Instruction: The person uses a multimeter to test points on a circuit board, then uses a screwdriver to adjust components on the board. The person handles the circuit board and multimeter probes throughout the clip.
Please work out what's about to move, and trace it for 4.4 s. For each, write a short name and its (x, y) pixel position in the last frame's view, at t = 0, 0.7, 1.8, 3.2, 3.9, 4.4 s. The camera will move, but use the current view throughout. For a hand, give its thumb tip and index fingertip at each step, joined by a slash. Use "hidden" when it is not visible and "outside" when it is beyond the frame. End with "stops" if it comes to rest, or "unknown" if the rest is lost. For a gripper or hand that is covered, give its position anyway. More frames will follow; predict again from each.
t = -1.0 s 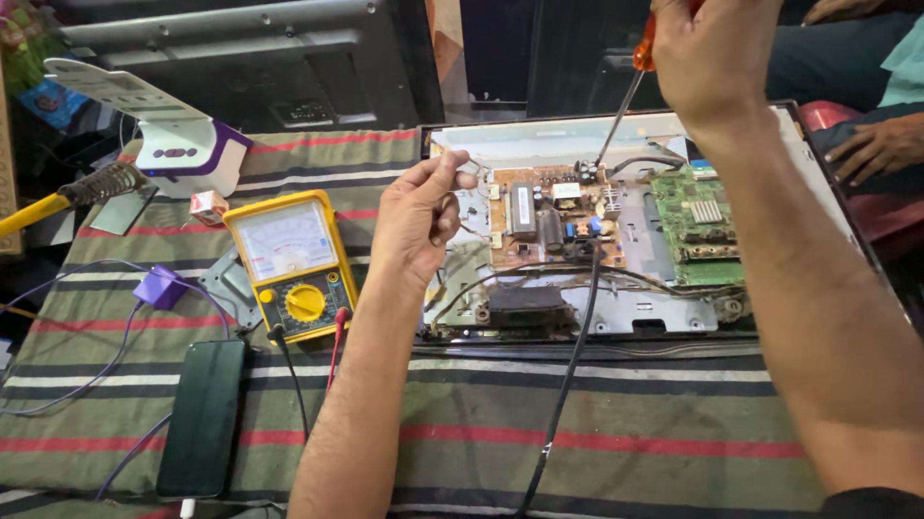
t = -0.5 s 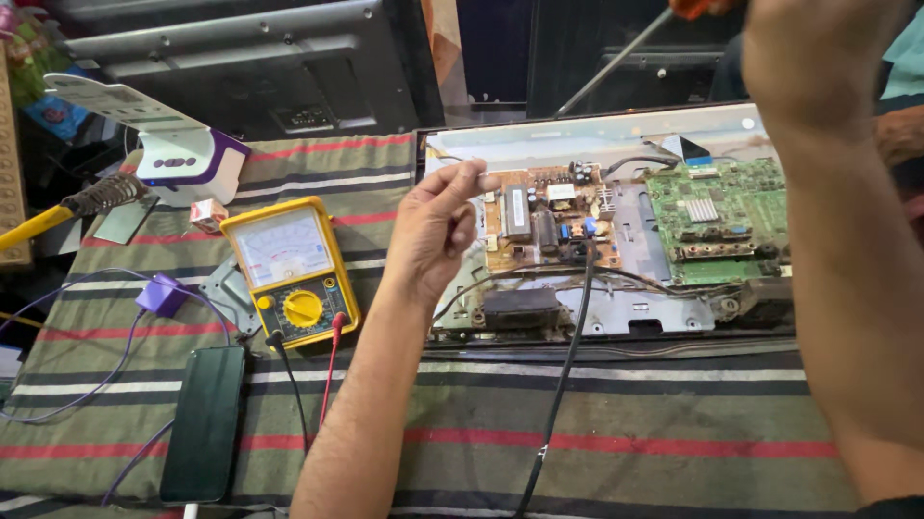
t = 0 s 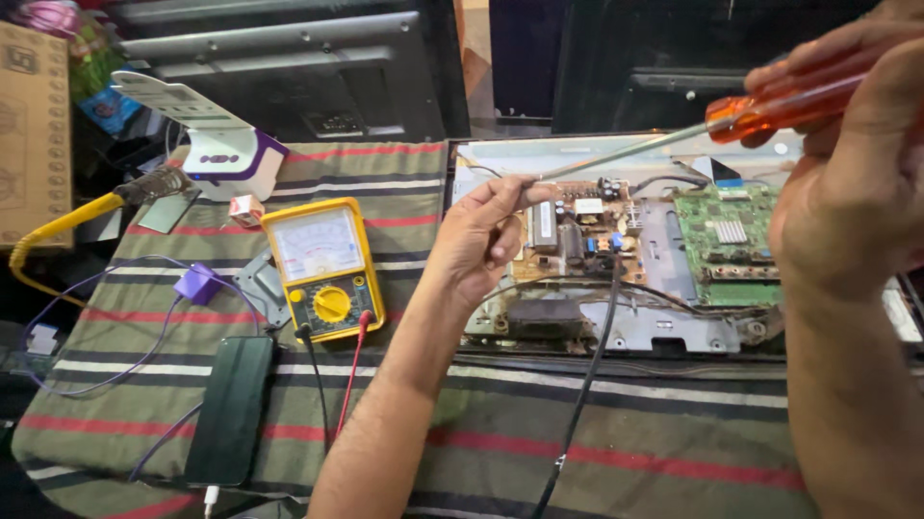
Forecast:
orange-handled screwdriver: (733, 120) (726, 121) (741, 108) (716, 192) (698, 192) (692, 187)
left hand: (509, 181)/(527, 185) (502, 173)/(520, 180) (481, 163)/(520, 172) (458, 212)/(457, 167) (459, 214)/(459, 167) (452, 188)/(456, 165)
right hand: (830, 130)/(778, 131) (879, 102)/(807, 99) (898, 67)/(870, 33) (749, 140)/(783, 96) (688, 143)/(748, 56) (686, 137)/(732, 69)

